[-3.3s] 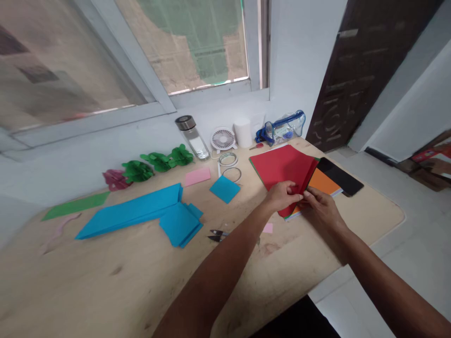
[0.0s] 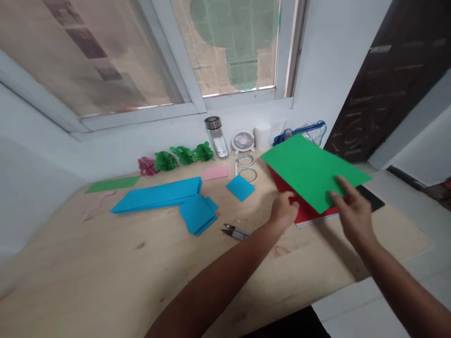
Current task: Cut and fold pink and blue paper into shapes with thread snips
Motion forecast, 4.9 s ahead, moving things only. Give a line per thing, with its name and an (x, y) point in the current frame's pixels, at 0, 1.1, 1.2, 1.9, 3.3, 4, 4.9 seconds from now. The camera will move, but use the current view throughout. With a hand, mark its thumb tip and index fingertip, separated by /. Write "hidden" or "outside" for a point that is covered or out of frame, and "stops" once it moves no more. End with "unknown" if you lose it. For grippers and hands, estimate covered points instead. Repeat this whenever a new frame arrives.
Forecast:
large green paper sheet: (312, 169) (312, 180) stops
stack of red and multicolored paper: (302, 202) (301, 211) (301, 211) (305, 212) (309, 190) (311, 188) (310, 186)
left hand: (296, 204)/(297, 196) (293, 202)/(292, 197) (293, 203)/(293, 198) (302, 216)/(305, 208) (300, 204)/(294, 194) (302, 203)/(292, 190) (281, 169)/(278, 171)
right hand: (326, 197)/(333, 185) (312, 203)/(325, 191) (311, 203)/(325, 191) (312, 207)/(321, 193) (347, 205)/(354, 201) (345, 208)/(351, 199) (334, 211)/(348, 196)

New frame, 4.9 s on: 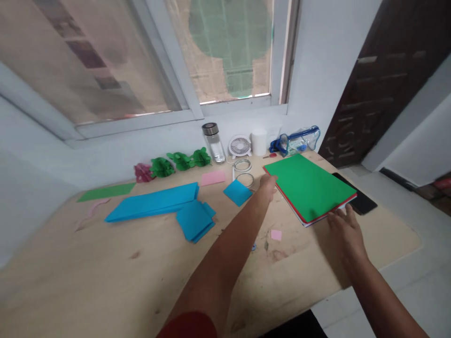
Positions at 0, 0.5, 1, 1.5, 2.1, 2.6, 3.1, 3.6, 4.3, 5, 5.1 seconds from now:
black smartphone: (357, 195) (354, 193) (353, 190) (353, 188) (349, 191) (323, 193) stops
stack of long blue paper strips: (154, 203) (154, 203) (154, 203) (154, 203) (154, 203) (154, 203) (154, 203) (156, 201) (157, 200) (144, 203) (139, 213)
left hand: (278, 174)/(275, 175) (293, 199)/(295, 187) (306, 220)/(308, 211) (306, 220)/(308, 212) (307, 220)/(307, 213) (247, 218)/(252, 202) (114, 226)/(121, 220) (147, 217)/(153, 208) (148, 212)/(147, 215) (128, 222)/(125, 225) (120, 238)/(120, 240)
right hand: (330, 213)/(343, 198) (355, 203)/(365, 188) (353, 201)/(363, 187) (356, 195)/(368, 185) (352, 195)/(365, 185) unknown

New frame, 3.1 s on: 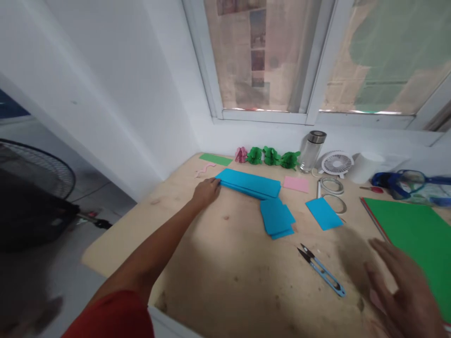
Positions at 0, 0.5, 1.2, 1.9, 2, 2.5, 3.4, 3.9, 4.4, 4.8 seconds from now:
stack of long blue paper strips: (248, 184) (247, 183) (248, 182) (243, 181) (240, 187) (235, 223) (229, 231) stops
single blue paper strip: hidden hidden hidden hidden hidden (235, 221) (274, 277) outside (301, 332) (293, 321)
left hand: (220, 188)/(222, 185) (235, 191)/(240, 186) (238, 188)/(235, 190) (229, 190)/(225, 191) (224, 199)/(221, 200) (225, 246)/(225, 239) (244, 296)/(257, 288) outside outside/(255, 321) outside/(285, 307)
right hand: (372, 270)/(373, 247) (300, 263)/(295, 239) (285, 255)/(277, 237) (270, 238)/(267, 226) (270, 238)/(267, 226) (284, 251)/(278, 243) (328, 300)/(333, 260) outside (322, 332)/outside (308, 310)/(307, 278)

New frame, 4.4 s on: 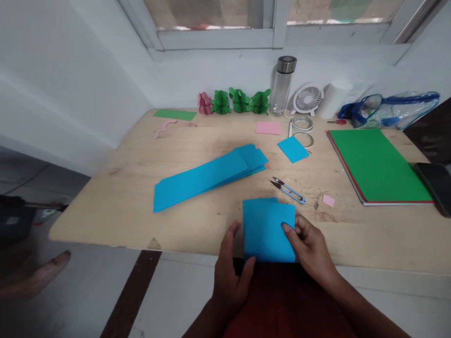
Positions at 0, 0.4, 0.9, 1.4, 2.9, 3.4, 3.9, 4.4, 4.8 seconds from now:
left hand: (247, 258)/(230, 232) (260, 252)/(259, 221) (260, 249)/(258, 219) unknown
right hand: (285, 226)/(294, 241) (276, 218)/(277, 199) (275, 214)/(275, 194) (274, 214)/(273, 194) (273, 217)/(266, 205) stops

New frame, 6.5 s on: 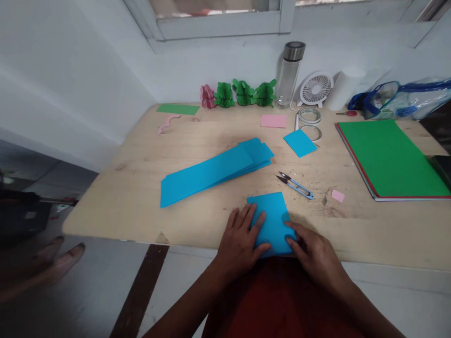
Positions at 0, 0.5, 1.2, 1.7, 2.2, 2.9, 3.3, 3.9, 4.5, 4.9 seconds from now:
single blue paper strip: (271, 223) (278, 217) stops
left hand: (271, 246)/(265, 215) (272, 241)/(266, 216) (260, 237)/(266, 220) (278, 252)/(268, 218) (274, 251)/(268, 214) (273, 257)/(268, 219) (272, 255)/(269, 218) (268, 251)/(269, 219) stops
right hand: (290, 239)/(282, 226) (304, 219)/(298, 208) (288, 240)/(279, 228) (295, 248)/(284, 235) (270, 244)/(263, 231) (291, 273)/(281, 255) (288, 275)/(279, 257) (287, 272)/(283, 248) (282, 272)/(283, 239) (287, 275)/(278, 253)

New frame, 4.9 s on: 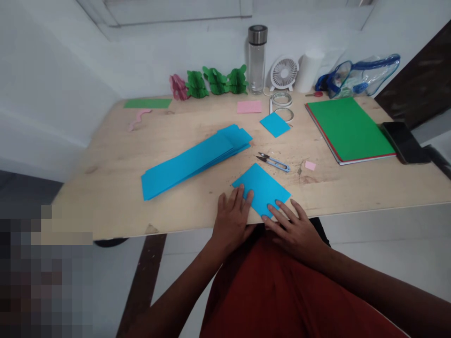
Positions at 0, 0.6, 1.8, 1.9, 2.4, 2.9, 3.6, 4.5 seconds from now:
single blue paper strip: (261, 191) (261, 191) (262, 191) (261, 191) (262, 191) (260, 189) (256, 192) (264, 180)
light blue thread snips: (273, 162) (273, 162) (273, 162) (273, 162) (273, 162) (273, 162) (273, 162) (276, 146)
left hand: (254, 220)/(252, 193) (252, 222)/(252, 193) (263, 243)/(258, 205) (256, 234)/(252, 200) (260, 223)/(254, 193) (268, 216)/(257, 187) (261, 212)/(252, 185) (254, 195)/(255, 196)
right hand: (273, 237)/(263, 220) (274, 235)/(265, 216) (279, 230)/(269, 215) (281, 229)/(269, 215) (274, 234)/(268, 215) (280, 230)/(271, 213) (251, 200)/(245, 178) (281, 148)/(276, 147)

